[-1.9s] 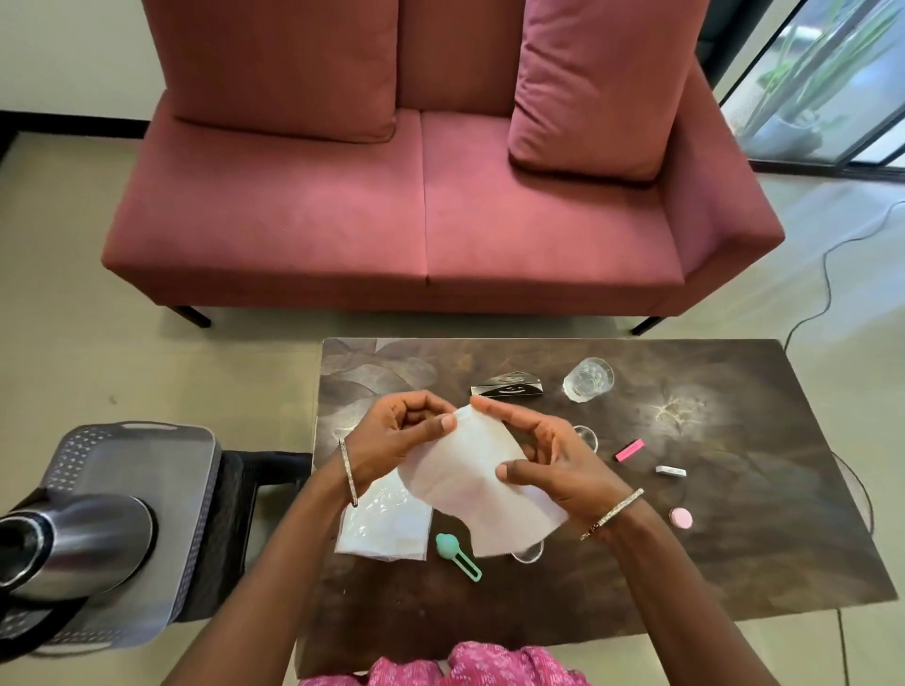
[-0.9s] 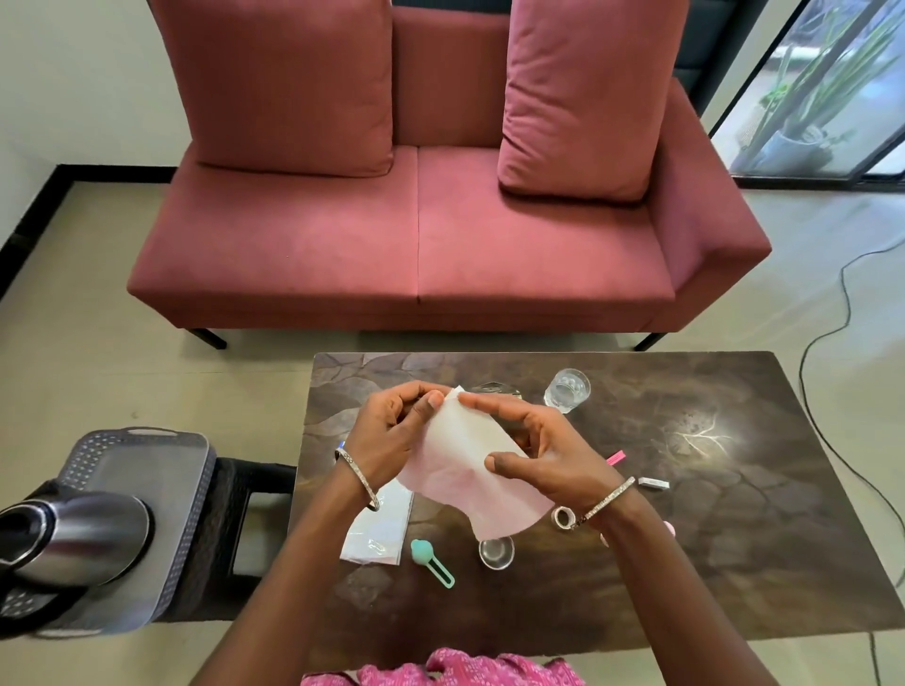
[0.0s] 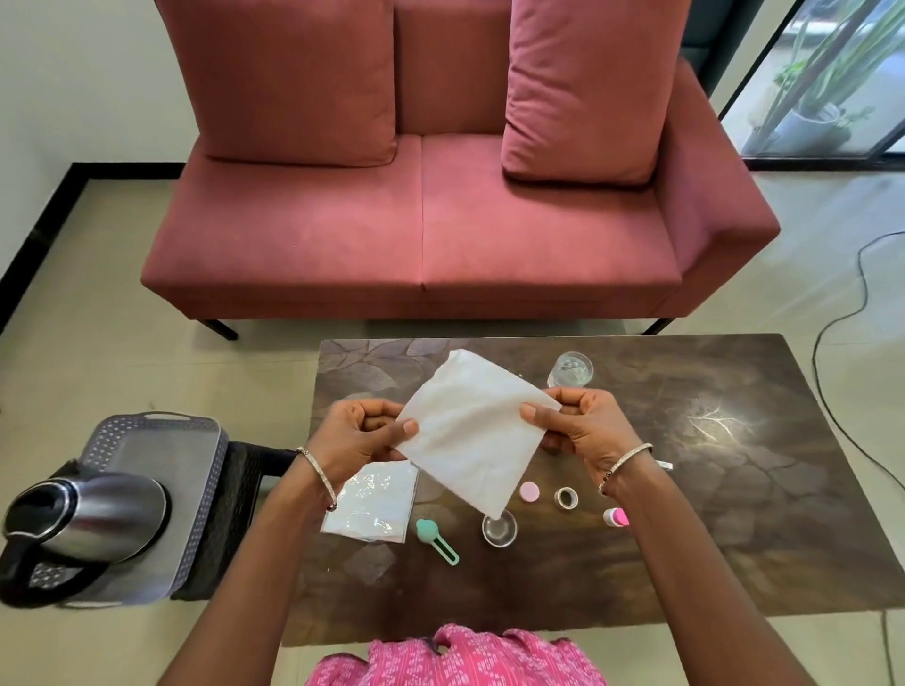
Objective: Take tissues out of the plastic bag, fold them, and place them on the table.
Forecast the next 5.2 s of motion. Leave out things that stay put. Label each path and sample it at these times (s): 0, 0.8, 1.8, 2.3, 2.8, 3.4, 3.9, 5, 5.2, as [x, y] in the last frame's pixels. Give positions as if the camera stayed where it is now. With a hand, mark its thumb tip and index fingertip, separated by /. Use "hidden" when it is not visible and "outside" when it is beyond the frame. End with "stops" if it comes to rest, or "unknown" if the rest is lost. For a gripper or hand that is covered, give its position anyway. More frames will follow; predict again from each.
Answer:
white paper tissue: [474, 429] [497, 417] [521, 408] [528, 415] [532, 402] [504, 372] [496, 373] [490, 376] [488, 376]
left hand: [415, 427]/[418, 418] [452, 430]/[456, 413] [470, 415]/[462, 385] [466, 392]/[467, 390] [486, 391]/[484, 395] [480, 367]/[474, 372] [473, 379]/[471, 379] [447, 384]/[450, 386] [441, 388]/[445, 382]
right hand: [523, 415]/[525, 406] [552, 405]/[544, 387] [578, 412]/[582, 377] [593, 398]/[593, 401] [568, 385]/[576, 385] [519, 374]/[521, 374] [523, 372]/[522, 373] [526, 385]/[524, 383] [531, 384]/[529, 381]

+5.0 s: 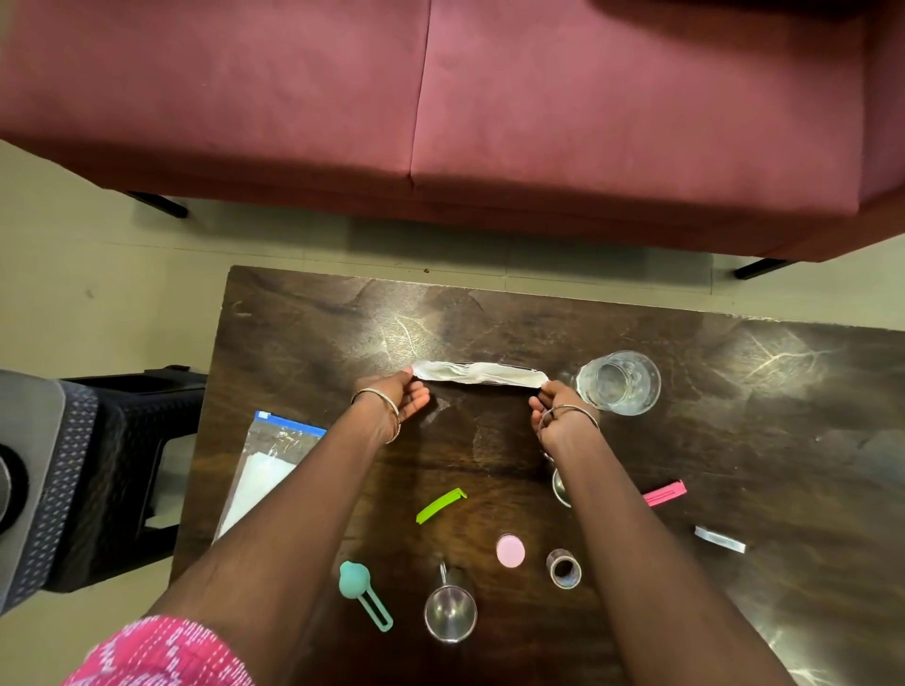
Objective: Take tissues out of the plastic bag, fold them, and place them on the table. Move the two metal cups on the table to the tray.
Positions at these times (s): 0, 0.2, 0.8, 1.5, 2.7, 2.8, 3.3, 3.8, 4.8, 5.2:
small steel cup: [450, 612] [450, 612] [450, 612] [450, 612] [450, 612] [450, 612] [450, 612] [450, 612] [434, 610] [385, 663]
small steel cup: [561, 487] [561, 487] [561, 487] [561, 487] [561, 487] [561, 487] [561, 487] [561, 487] [569, 488] [524, 611]
left hand: [412, 370]/[414, 377] [400, 376]/[410, 364] [413, 389]/[423, 367] [427, 400]/[426, 356] [426, 395]/[416, 364] [416, 404]/[412, 379] [361, 506]/[371, 493] [359, 585]/[367, 581] [454, 640]/[417, 597] outside/[373, 633]
right hand: [540, 386]/[536, 385] [548, 388]/[545, 382] [542, 399]/[547, 375] [630, 427]/[658, 427] [563, 465]/[567, 449] [546, 465]/[543, 450] [483, 538]/[471, 526] [457, 648]/[447, 637] [565, 522]/[577, 470] [495, 646]/[530, 593]

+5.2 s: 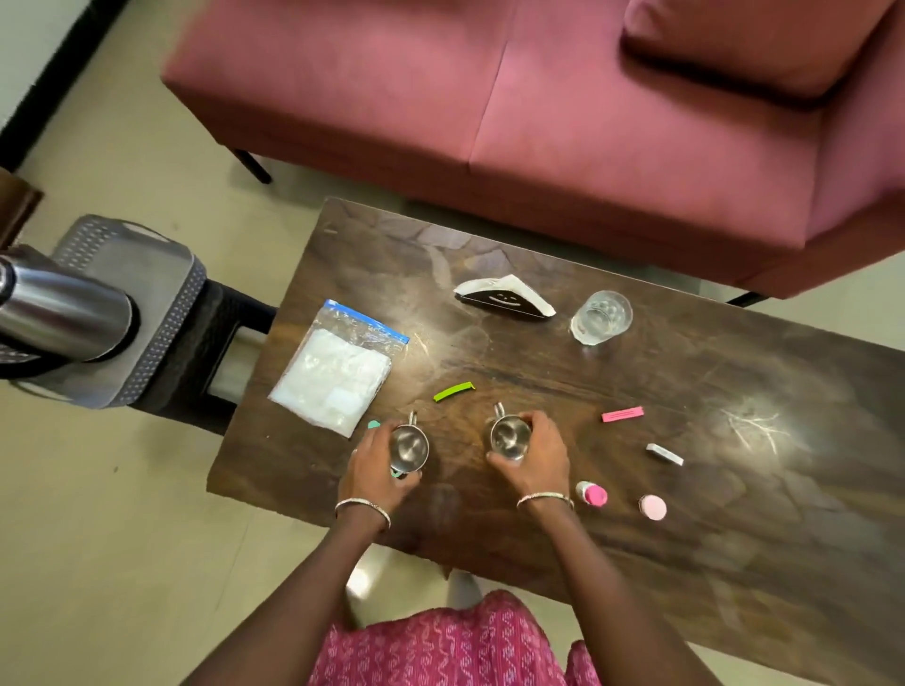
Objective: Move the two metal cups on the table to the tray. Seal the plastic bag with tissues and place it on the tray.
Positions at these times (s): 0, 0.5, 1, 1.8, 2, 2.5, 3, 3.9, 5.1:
small steel cup: [407, 448] [205, 509] outside outside outside [34, 231] [90, 246] stops
small steel cup: [511, 436] [326, 530] [115, 487] [54, 288] [44, 252] [93, 246] [122, 254] stops
left hand: [420, 479]/[400, 432] [218, 550]/[205, 484] outside outside outside [31, 254]/[40, 214] [87, 261]/[93, 226] outside [282, 337]/[289, 346]
right hand: [486, 454]/[517, 426] [295, 554]/[341, 507] [77, 514]/[129, 471] [23, 306]/[76, 262] [11, 270]/[63, 238] [63, 251]/[114, 242] [92, 258]/[142, 253] [123, 266]/[144, 275] [369, 386]/[387, 386]

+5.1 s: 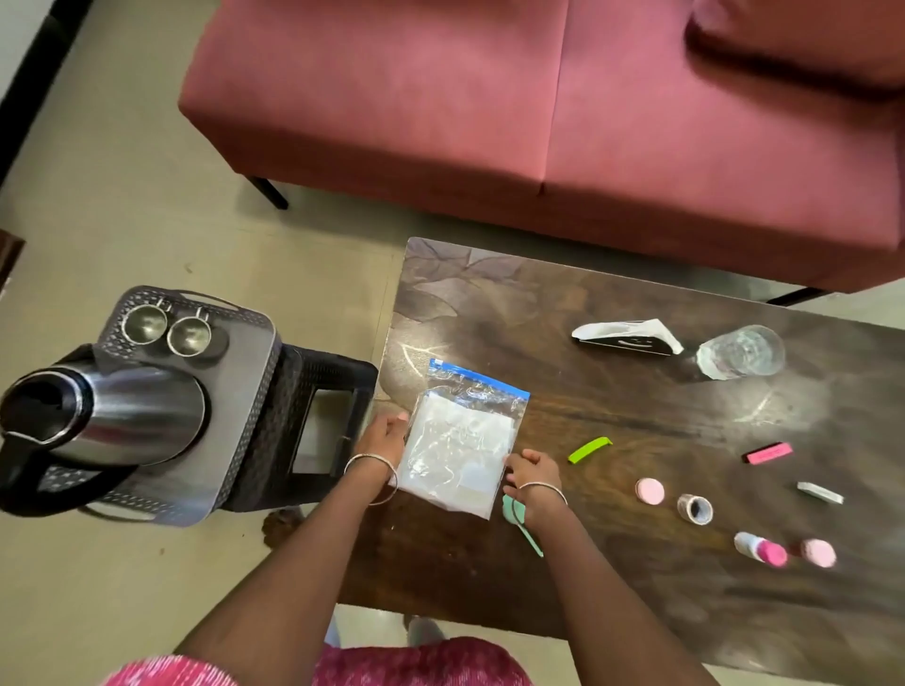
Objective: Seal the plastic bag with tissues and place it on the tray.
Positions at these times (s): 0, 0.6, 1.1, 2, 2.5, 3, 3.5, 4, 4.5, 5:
blue-zip plastic bag of tissues: [462, 438] [449, 436] [393, 457] outside outside outside outside [70, 516] [60, 323] [50, 319]
left hand: [403, 417]/[404, 423] [399, 418]/[397, 431] [284, 392]/[285, 384] outside outside outside/[9, 656] outside outside outside outside/[9, 280]
right hand: [505, 460]/[517, 454] [482, 461]/[493, 454] [454, 472]/[463, 458] outside outside [512, 682]/[525, 666] [362, 613]/[401, 569] [156, 498]/[133, 451] [106, 332]/[101, 287] [96, 317]/[94, 300]

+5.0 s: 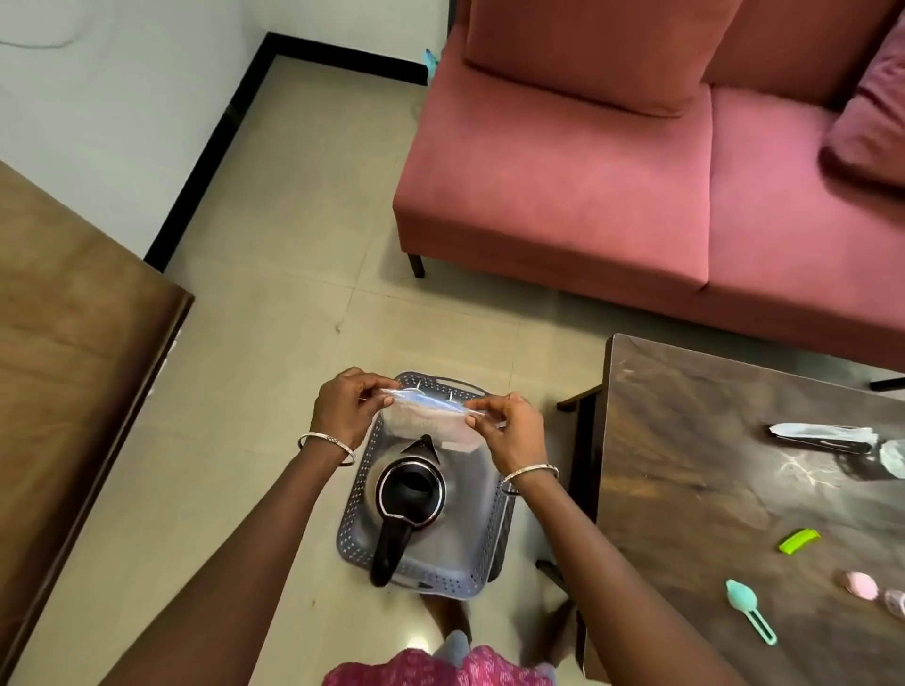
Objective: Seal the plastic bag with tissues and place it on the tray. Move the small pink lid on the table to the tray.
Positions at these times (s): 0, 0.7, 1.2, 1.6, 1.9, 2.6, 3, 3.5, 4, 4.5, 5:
blue-zip plastic bag of tissues: [433, 419] [425, 418] [414, 418] [426, 417] stops
left hand: [390, 400]/[395, 384] [378, 418]/[388, 391] [364, 417]/[369, 389] [384, 424]/[382, 411] [380, 422]/[381, 406] [395, 468]/[403, 461] [565, 614]/[573, 610] outside outside outside [885, 606]/[867, 570]
right hand: [468, 419]/[464, 404] [460, 425]/[457, 406] [440, 449]/[450, 434] [450, 448]/[459, 446] [446, 450]/[458, 452] [517, 507]/[507, 498] [659, 615]/[640, 602] outside outside outside outside

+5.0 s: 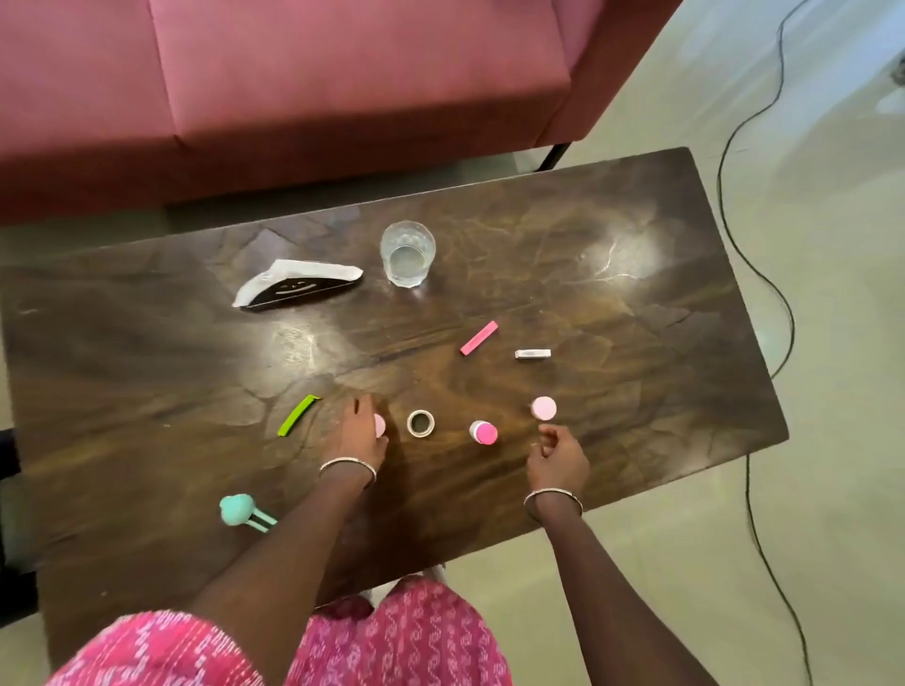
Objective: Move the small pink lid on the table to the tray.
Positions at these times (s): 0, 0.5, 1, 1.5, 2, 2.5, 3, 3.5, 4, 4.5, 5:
small pink-lidded jar: [376, 424] [391, 442] [352, 504] outside outside outside outside outside outside outside outside
small pink-lidded jar: [543, 407] [540, 409] [500, 445] [287, 600] outside outside outside outside outside outside outside
left hand: [384, 442]/[373, 411] [399, 455]/[385, 435] [365, 523]/[350, 492] outside outside outside outside outside outside outside outside
right hand: [540, 448]/[539, 431] [534, 416]/[540, 393] [488, 456]/[495, 428] [291, 612]/[290, 573] outside outside outside outside outside outside outside

